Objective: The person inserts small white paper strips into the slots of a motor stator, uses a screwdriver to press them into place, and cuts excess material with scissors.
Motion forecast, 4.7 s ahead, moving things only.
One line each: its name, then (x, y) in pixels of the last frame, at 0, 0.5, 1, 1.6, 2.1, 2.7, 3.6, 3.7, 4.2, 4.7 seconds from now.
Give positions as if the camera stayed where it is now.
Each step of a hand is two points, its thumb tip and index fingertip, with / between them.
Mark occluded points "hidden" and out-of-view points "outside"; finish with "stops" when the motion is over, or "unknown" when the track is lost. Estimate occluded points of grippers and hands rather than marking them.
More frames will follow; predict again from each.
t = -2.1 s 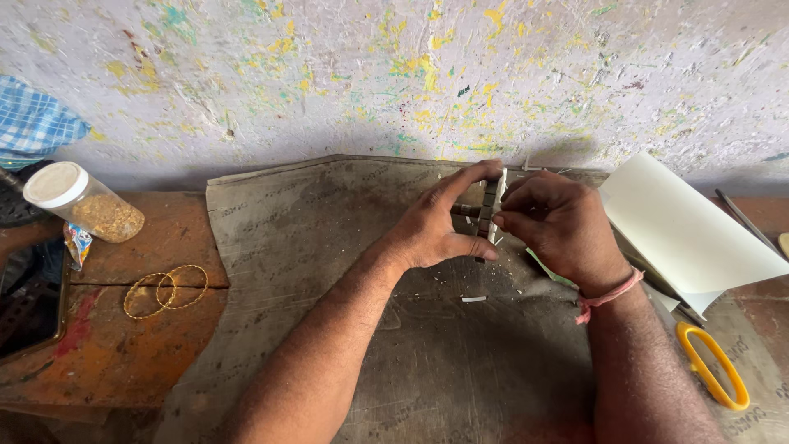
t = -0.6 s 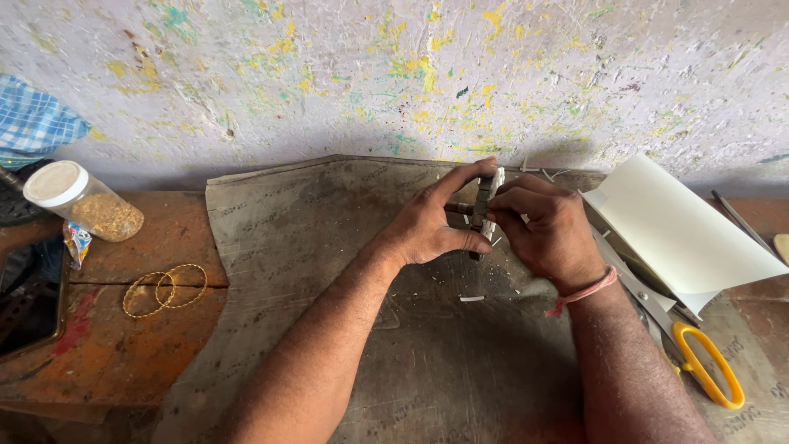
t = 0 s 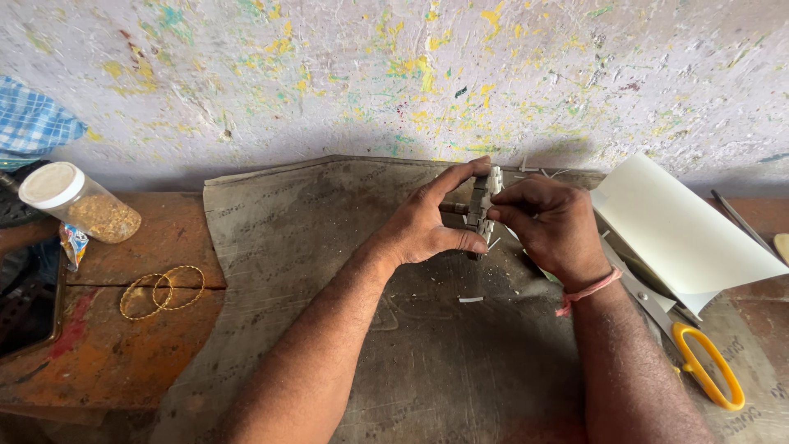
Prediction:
round metal motor stator: (482, 210) (484, 211) (487, 212) (493, 211) (508, 206) stops
left hand: (487, 256)/(487, 163) (487, 258)/(489, 164) (494, 262)/(498, 165) (501, 260)/(478, 143) (509, 252)/(498, 196) (512, 251)/(503, 202) (511, 248)/(494, 207) (513, 245)/(498, 202) (513, 240)/(498, 205) (513, 242)/(502, 190)
right hand: (492, 214)/(496, 204) (494, 213)/(497, 207) (494, 216)/(499, 212) (511, 228)/(501, 180) (519, 218)/(524, 183) (520, 215)/(525, 186) (516, 220)/(518, 184) (516, 217)/(518, 183) (518, 214)/(524, 181) (523, 203)/(523, 179)

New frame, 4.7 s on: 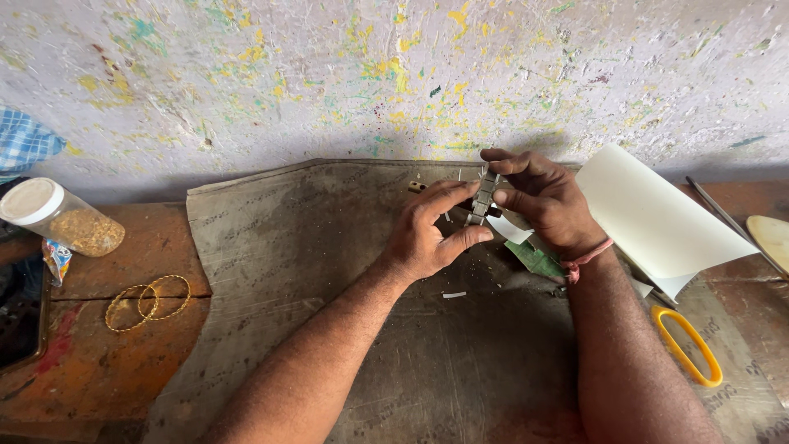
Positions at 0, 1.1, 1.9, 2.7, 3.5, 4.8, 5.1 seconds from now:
round metal motor stator: (483, 199) (482, 200) (480, 201) (479, 205) (473, 204) (456, 195) (448, 200)
left hand: (489, 236)/(476, 185) (484, 227)/(472, 189) (465, 213)/(461, 183) (460, 195)/(447, 192) (455, 190)/(440, 193) (432, 204)/(421, 187) (431, 197)/(421, 181)
right hand: (498, 197)/(497, 174) (494, 197)/(493, 174) (493, 188)/(486, 167) (491, 194)/(476, 172) (483, 197)/(467, 168) (463, 194)/(482, 207) (460, 194)/(475, 209)

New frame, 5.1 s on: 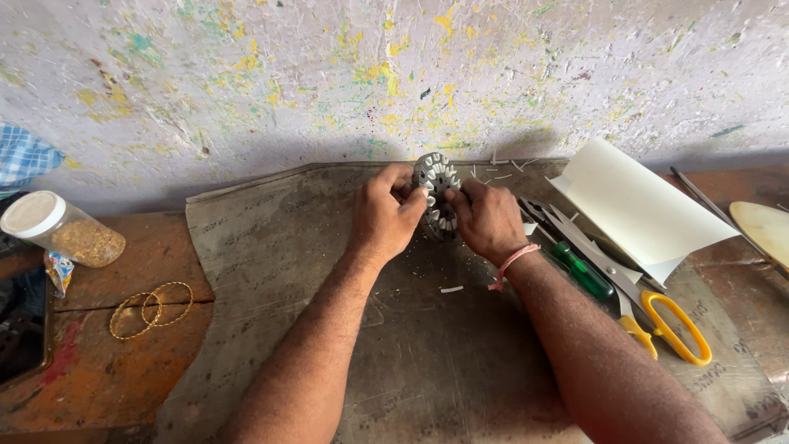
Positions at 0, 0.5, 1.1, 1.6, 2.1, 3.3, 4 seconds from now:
round metal motor stator: (438, 195) (434, 205) (421, 214) (453, 249) stops
yellow-handled scissors: (635, 296) (635, 296) (635, 296) (635, 296) (635, 296) (599, 313) (652, 322)
short white paper strip: (498, 219) (498, 219) (511, 226) (538, 184) (504, 233) (521, 151) (560, 248)
left hand: (421, 193)/(411, 178) (417, 188)/(406, 177) (411, 176)/(402, 177) (456, 202)/(451, 192) (492, 258)/(494, 254) (496, 165)/(503, 157) (589, 257)/(577, 239)
right hand: (449, 189)/(464, 203) (499, 161)/(507, 176) (547, 234)/(517, 218) (555, 209)/(555, 199) (569, 299)/(572, 282) (633, 350)/(583, 285) (635, 358)/(624, 267)

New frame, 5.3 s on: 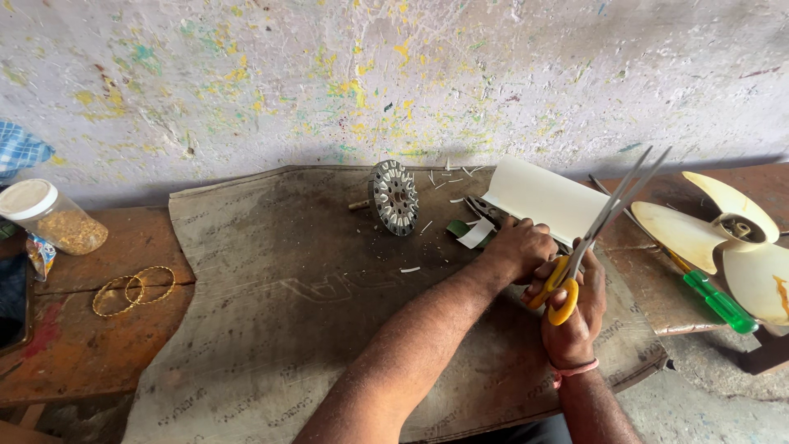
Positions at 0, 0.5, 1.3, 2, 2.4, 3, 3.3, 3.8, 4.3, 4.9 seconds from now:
yellow-handled scissors: (571, 264) (572, 265) (544, 261) (513, 263) (506, 265) (485, 261) stops
curled white paper strip: hidden hidden hidden (448, 144) (454, 143) (470, 157) stops
left hand: (541, 268)/(545, 260) (556, 260)/(553, 250) (501, 169)/(500, 168) (434, 148)/(435, 133) (438, 149)/(436, 140) (448, 160)/(448, 152) (446, 161)/(449, 150) (449, 162)/(449, 153) stops
right hand: (564, 294)/(575, 241) (559, 296)/(575, 242) (539, 296)/(541, 238) (510, 301)/(510, 252) (509, 303)/(502, 255) (491, 295)/(484, 250) stops

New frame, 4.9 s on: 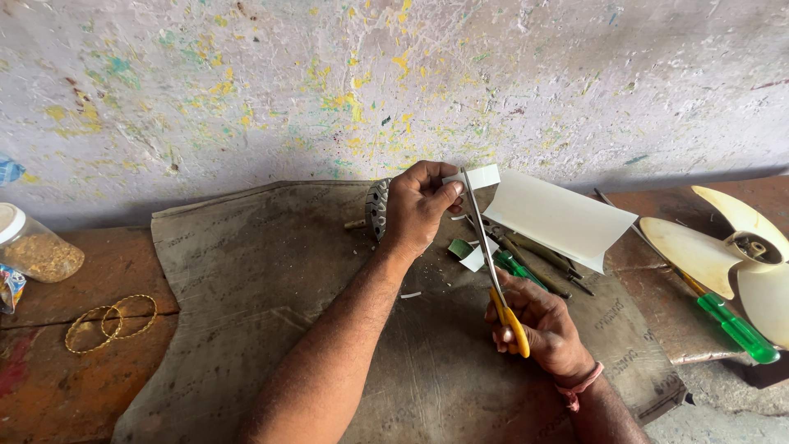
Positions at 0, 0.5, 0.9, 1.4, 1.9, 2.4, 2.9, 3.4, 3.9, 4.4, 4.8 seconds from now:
yellow-handled scissors: (497, 290) (496, 289) (497, 289) (499, 293) (504, 294) (540, 274) (556, 279) stops
curled white paper strip: (477, 176) (478, 178) (479, 178) (480, 180) (458, 244) stops
small white paper square: hidden hidden hidden hidden (456, 185) (476, 210) (466, 310) stops
left hand: (457, 184)/(456, 175) (458, 184)/(457, 176) (459, 184)/(457, 177) (460, 187)/(459, 182) (462, 188)/(460, 182) (471, 210)/(474, 208) (456, 305)/(460, 299) (463, 309)/(463, 280) (458, 309)/(458, 274) (457, 310)/(459, 291) (454, 309)/(460, 291)
right hand: (503, 328)/(498, 271) (504, 329)/(498, 270) (506, 328)/(498, 272) (508, 333)/(499, 277) (512, 329)/(503, 275) (546, 296)/(547, 282) (529, 285)/(531, 287) (473, 312)/(467, 302) (472, 314)/(463, 302) (475, 314)/(469, 308) (476, 316)/(470, 310)

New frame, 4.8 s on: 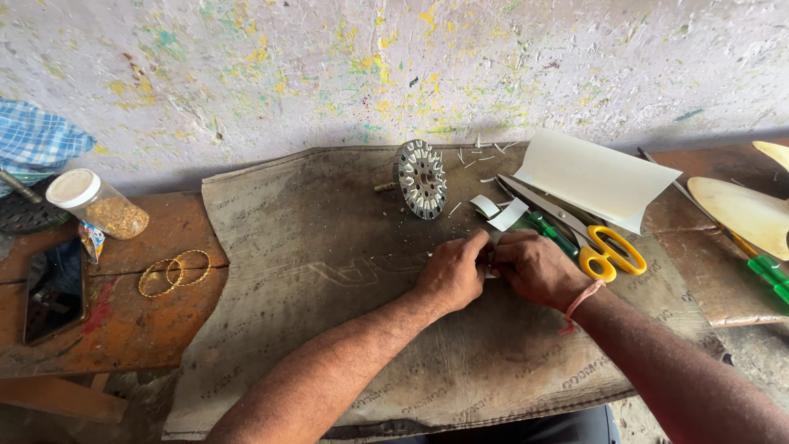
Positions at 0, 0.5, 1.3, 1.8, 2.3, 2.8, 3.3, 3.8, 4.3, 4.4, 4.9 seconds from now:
yellow-handled scissors: (584, 233) (584, 233) (538, 202) (606, 227) (652, 306) (634, 318) (625, 315) (629, 317) (659, 327) (667, 333) (639, 310)
small white paper square: (491, 271) (490, 271) (491, 272) (489, 270) (496, 269) (493, 271) (493, 268) (493, 272) (495, 257) (500, 255) (502, 260)
left hand: (477, 265)/(484, 247) (475, 266)/(482, 250) (473, 278)/(481, 268) (479, 276)/(479, 261) (504, 277)/(488, 215) (472, 287)/(489, 228) (481, 286)/(489, 237) (481, 286)/(488, 243) (496, 261)/(481, 245) (501, 260)/(484, 249) (473, 259)/(493, 225)
right hand: (500, 272)/(493, 266) (503, 273)/(493, 271) (552, 206)/(547, 204) (568, 183)/(571, 170) (534, 258)/(531, 257) (517, 271)/(517, 266) (507, 273)/(516, 273) (518, 267)/(521, 269) (541, 264)/(541, 250) (547, 258)/(545, 246) (531, 275)/(518, 262)

